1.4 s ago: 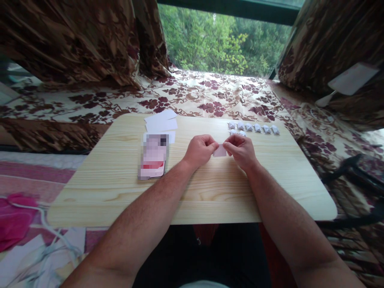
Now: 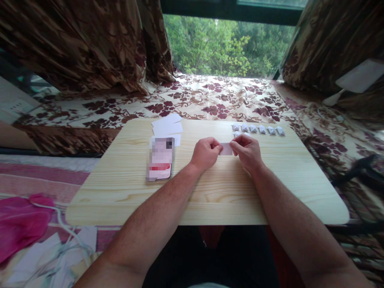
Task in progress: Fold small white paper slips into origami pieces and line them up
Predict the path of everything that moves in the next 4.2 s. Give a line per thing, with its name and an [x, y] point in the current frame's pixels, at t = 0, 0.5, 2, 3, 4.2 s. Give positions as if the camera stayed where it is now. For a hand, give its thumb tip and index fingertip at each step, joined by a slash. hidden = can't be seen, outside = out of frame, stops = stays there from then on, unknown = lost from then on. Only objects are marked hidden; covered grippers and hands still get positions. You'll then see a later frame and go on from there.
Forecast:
left hand: [222, 147]/[220, 150] [224, 150]/[224, 150] [224, 147]/[223, 144] [223, 144]/[222, 140] [220, 138]/[222, 140]
right hand: [230, 143]/[232, 145] [229, 143]/[232, 146] [227, 142]/[235, 140] [227, 141]/[229, 138] [230, 142]/[227, 138]

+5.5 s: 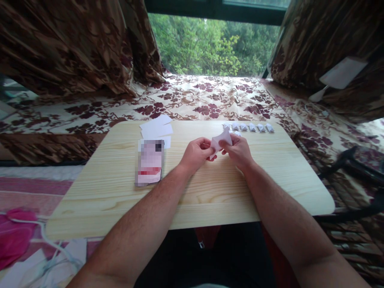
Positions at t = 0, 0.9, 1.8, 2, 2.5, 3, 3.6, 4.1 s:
small white paper slip: [220, 142] [218, 143] [213, 149] [212, 149] [214, 150] [217, 149] [217, 152] [214, 150]
left hand: [219, 149]/[214, 148] [208, 142]/[209, 139] [208, 141]/[209, 140] [208, 141]/[208, 140] [209, 135]/[209, 139] [216, 147]/[215, 144] [213, 151]/[214, 155] [215, 149]/[214, 144]
right hand: [219, 141]/[221, 144] [221, 144]/[219, 135] [215, 149]/[214, 140] [214, 151]/[213, 141] [215, 147]/[215, 144] [218, 142]/[220, 147] [216, 145]/[217, 144] [219, 145]/[219, 143]

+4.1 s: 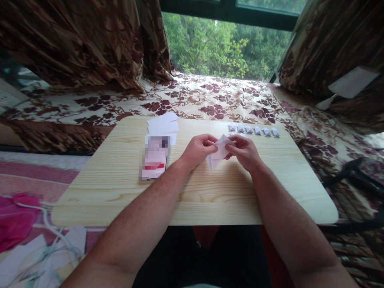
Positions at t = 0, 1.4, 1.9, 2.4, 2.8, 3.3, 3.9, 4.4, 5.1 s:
small white paper slip: [219, 150] [218, 154] [217, 156] [218, 158] [218, 159] [218, 160] [217, 161] [218, 160] [221, 156]
left hand: [220, 149]/[220, 144] [222, 146]/[219, 146] [222, 146]/[217, 150] stops
right hand: [225, 146]/[224, 144] [223, 146]/[226, 149] [222, 147]/[225, 151] [223, 144]/[226, 148] [224, 144]/[226, 148] [223, 145]/[224, 149] [222, 147]/[225, 152] [224, 145]/[226, 151] [228, 140]/[228, 147]

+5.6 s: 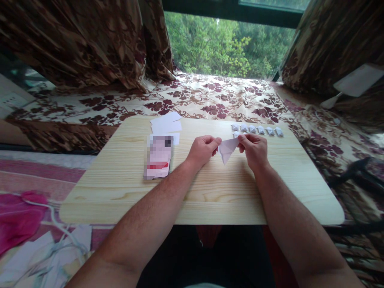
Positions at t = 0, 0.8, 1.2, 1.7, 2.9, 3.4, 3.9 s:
small white paper slip: [227, 149] [223, 137] [226, 153] [226, 148] stops
left hand: [223, 139]/[218, 149] [220, 142]/[217, 142] [223, 145]/[223, 144] [230, 151]/[224, 142] [218, 147]/[222, 144] [223, 147]/[221, 145] [226, 149]/[223, 143]
right hand: [239, 135]/[238, 142] [236, 138]/[238, 138] [230, 143]/[229, 140] [229, 142]/[233, 143] [233, 147]/[229, 144] [228, 147]/[230, 147] [227, 148]/[227, 137]

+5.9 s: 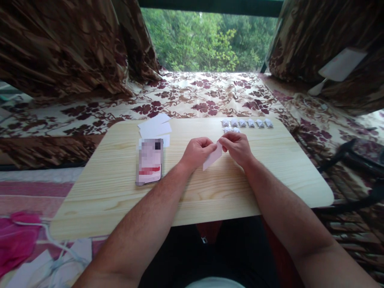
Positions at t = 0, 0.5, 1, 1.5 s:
small white paper slip: [214, 156] [217, 154] [215, 144] [215, 142]
left hand: [219, 145]/[214, 151] [219, 147]/[215, 152] [214, 141]/[211, 145] [213, 141]/[210, 144]

